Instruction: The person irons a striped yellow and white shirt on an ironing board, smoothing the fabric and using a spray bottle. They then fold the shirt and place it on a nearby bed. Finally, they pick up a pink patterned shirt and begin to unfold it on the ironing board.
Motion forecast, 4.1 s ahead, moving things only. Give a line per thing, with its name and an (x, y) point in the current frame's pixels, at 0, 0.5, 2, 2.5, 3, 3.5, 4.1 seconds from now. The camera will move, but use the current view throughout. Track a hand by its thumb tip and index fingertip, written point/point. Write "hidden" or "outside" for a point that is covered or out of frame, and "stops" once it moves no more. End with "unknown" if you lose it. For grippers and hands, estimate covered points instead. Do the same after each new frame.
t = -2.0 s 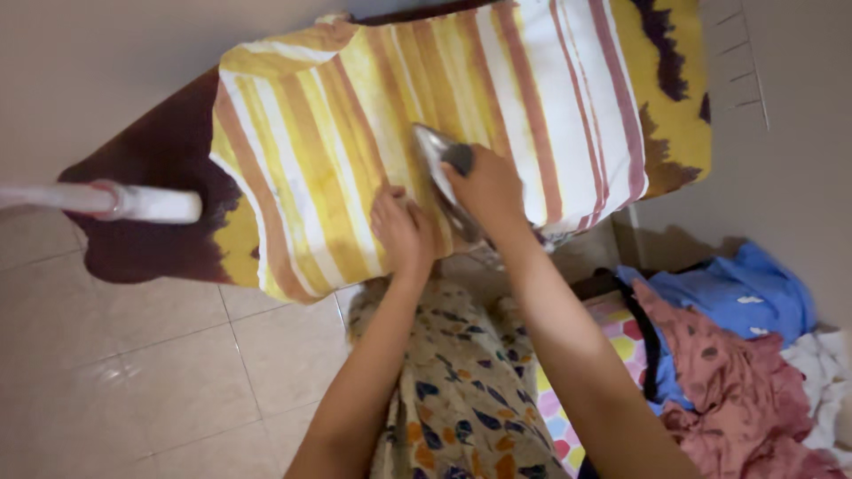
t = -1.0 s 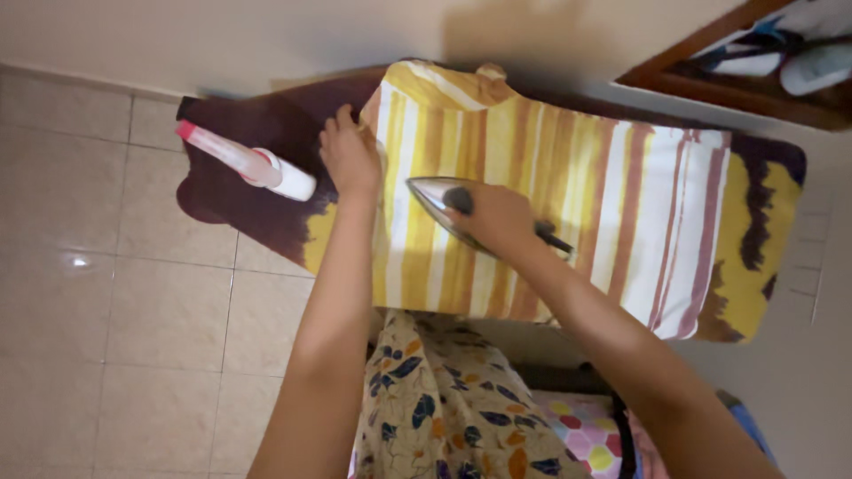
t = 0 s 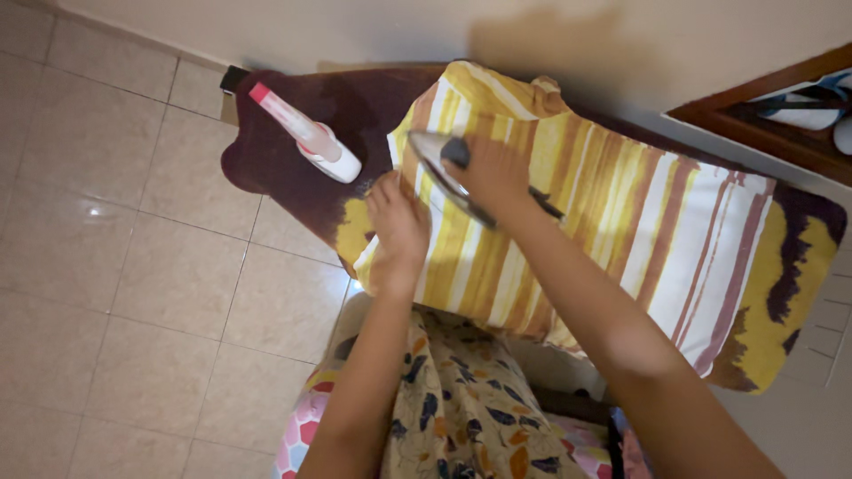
clothes iron with dark handle: (459, 173) (478, 158) (636, 204) (780, 299) (787, 298) (822, 326) (822, 326)
yellow and white striped shirt: (559, 226) (559, 226) (559, 226) (559, 226) (559, 226) (559, 226) (536, 222)
left hand: (409, 193)/(398, 170) (420, 187)/(405, 145) (633, 224)/(640, 211) (785, 329)/(787, 310) (778, 304)/(780, 296) (739, 330)/(740, 322) (619, 341)/(603, 335)
right hand: (444, 165)/(466, 149) (462, 152)/(479, 135) (640, 182)/(659, 190) (794, 287)/(808, 295) (801, 284)/(809, 295) (796, 315)/(808, 310) (660, 352)/(656, 344)

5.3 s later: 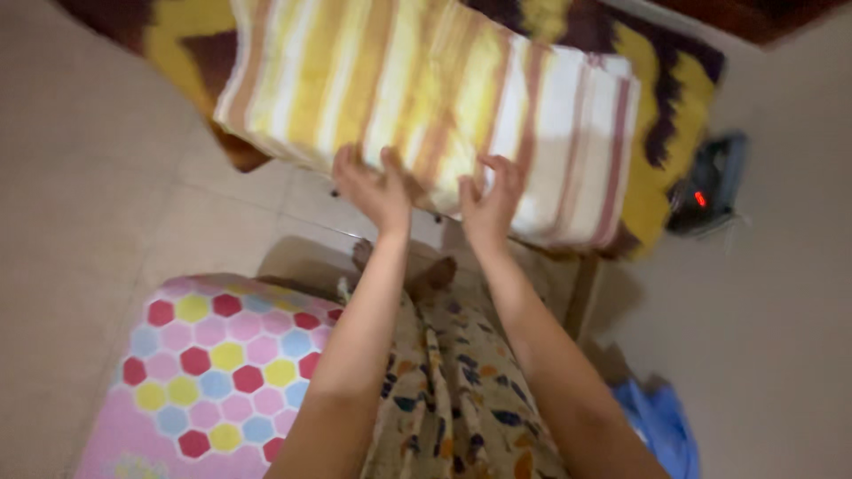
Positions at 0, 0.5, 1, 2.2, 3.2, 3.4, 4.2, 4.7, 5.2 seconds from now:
yellow and white striped shirt: (426, 113) (436, 92) (420, 81) (425, 93) (410, 61) (412, 75) stops
spray bottle with pink nozzle: outside outside outside outside outside outside (364, 28) outside outside
left hand: (388, 150)/(349, 148) (265, 1)/outside (216, 30)/(204, 32) outside outside outside (319, 32)/(340, 8) outside outside
right hand: (464, 181)/(484, 162) (326, 59)/(323, 36) (323, 43)/(323, 34) outside outside outside (330, 13)/(346, 19) outside outside

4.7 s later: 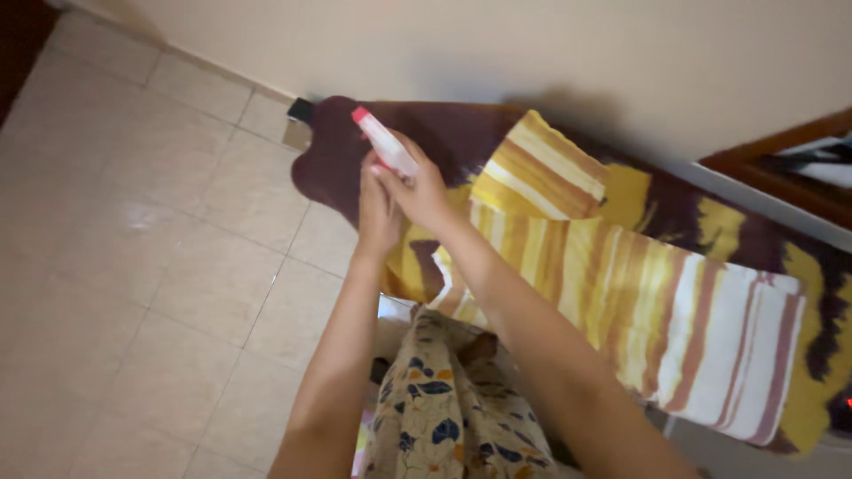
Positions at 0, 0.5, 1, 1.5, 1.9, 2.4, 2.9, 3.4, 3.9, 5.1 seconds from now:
clothes iron with dark handle: (843, 412) (843, 412) (843, 412) (825, 361) outside outside (756, 303) (534, 200) (546, 158) (652, 184)
spray bottle with pink nozzle: (391, 150) (383, 174) stops
left hand: (402, 174)/(387, 147) (435, 231)/(397, 209) (797, 372)/(811, 356) outside outside (840, 462)/(825, 452) (697, 326)/(675, 327) (473, 227)/(455, 210) (470, 209)/(464, 209) (540, 182)/(521, 167)
right hand: (375, 171)/(382, 133) (426, 215)/(451, 165) (798, 357)/(799, 344) (839, 364)/outside outside outside (771, 305)/(811, 307) (515, 204)/(532, 189) (531, 153)/(552, 141) (647, 176)/(667, 169)

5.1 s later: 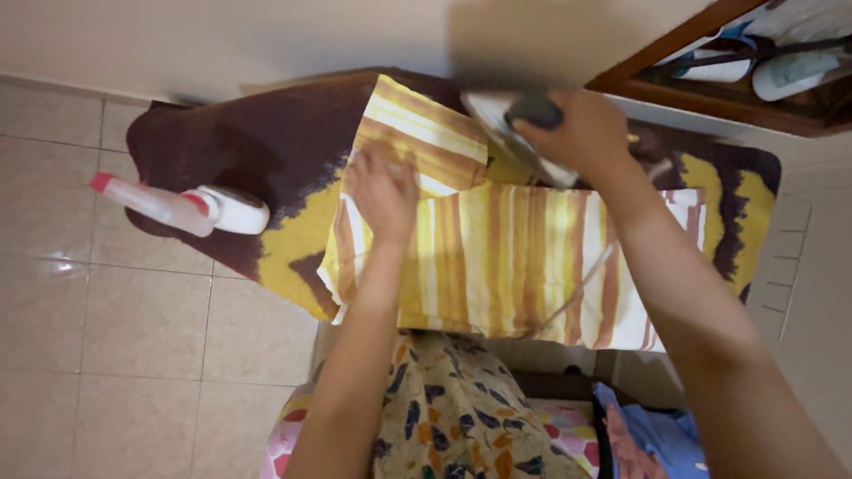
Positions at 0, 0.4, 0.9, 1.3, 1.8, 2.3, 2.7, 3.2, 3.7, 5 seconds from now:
clothes iron with dark handle: (526, 133) (523, 182) (521, 160) (507, 148) (485, 130) (452, 163) (418, 160) (377, 165) (487, 108) (764, 254)
left hand: (410, 157)/(384, 145) (372, 131)/(359, 138) (354, 124)/(348, 140) (353, 122)/(344, 138) (362, 188)/(325, 183) (353, 222)/(330, 219) (354, 224)/(322, 214) (353, 226)/(315, 217) (352, 224)/(321, 199) (761, 305)/(767, 291)
right hand: (517, 127)/(539, 112) (512, 197)/(525, 178) (505, 173)/(522, 151) (489, 165)/(501, 140) (475, 138)/(492, 111) (446, 184)/(462, 159) (409, 179)/(421, 153) (369, 170)/(371, 140) (474, 91)/(503, 80) (763, 235)/(770, 236)

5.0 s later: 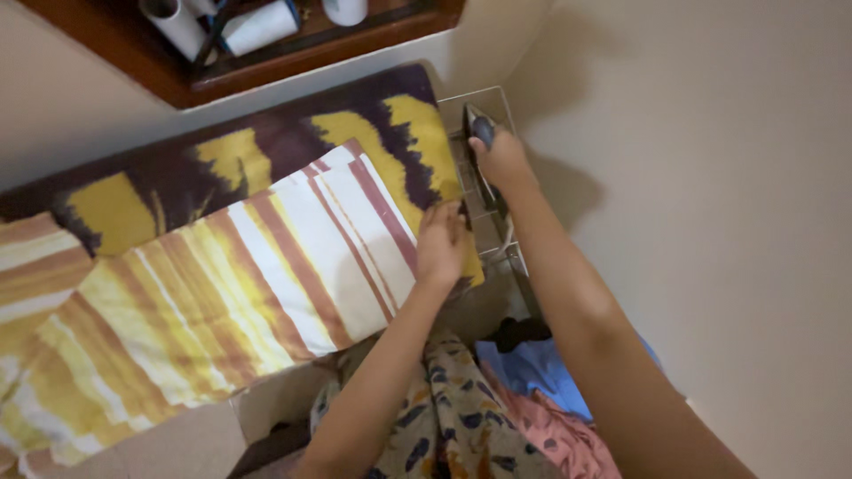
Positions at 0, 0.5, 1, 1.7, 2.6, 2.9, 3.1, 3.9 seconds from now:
clothes iron with dark handle: (487, 157) (475, 170) (479, 182) (479, 182) hidden hidden hidden hidden
yellow and white striped shirt: (200, 299) (200, 299) (200, 299) (200, 299) outside outside outside outside
left hand: (459, 223)/(459, 206) (448, 227)/(444, 212) (367, 236)/(361, 221) (27, 446)/(1, 463) outside outside outside outside
right hand: (473, 140)/(489, 135) (469, 143)/(486, 142) (398, 186)/(396, 157) (58, 378)/(5, 384) outside outside outside outside

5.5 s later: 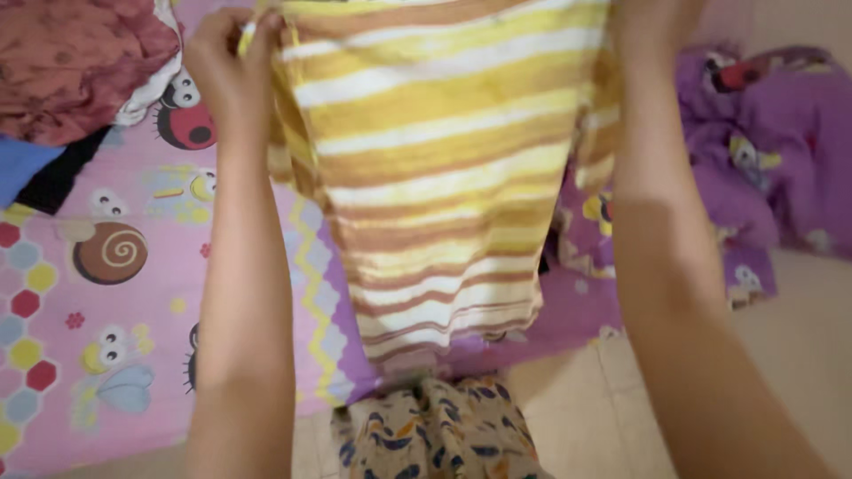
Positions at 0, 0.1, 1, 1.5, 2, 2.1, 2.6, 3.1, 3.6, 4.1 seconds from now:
yellow and white striped shirt: (433, 173) (438, 151) (452, 172) stops
pink patterned shirt: (73, 67) (73, 67) (73, 67) (73, 67) (73, 67) (73, 67) (73, 67) (73, 67) (73, 67) (62, 47)
left hand: (269, 20)/(251, 22) outside (407, 192)/(385, 171) (277, 269)/(263, 254) outside outside outside outside outside outside/(2, 72)

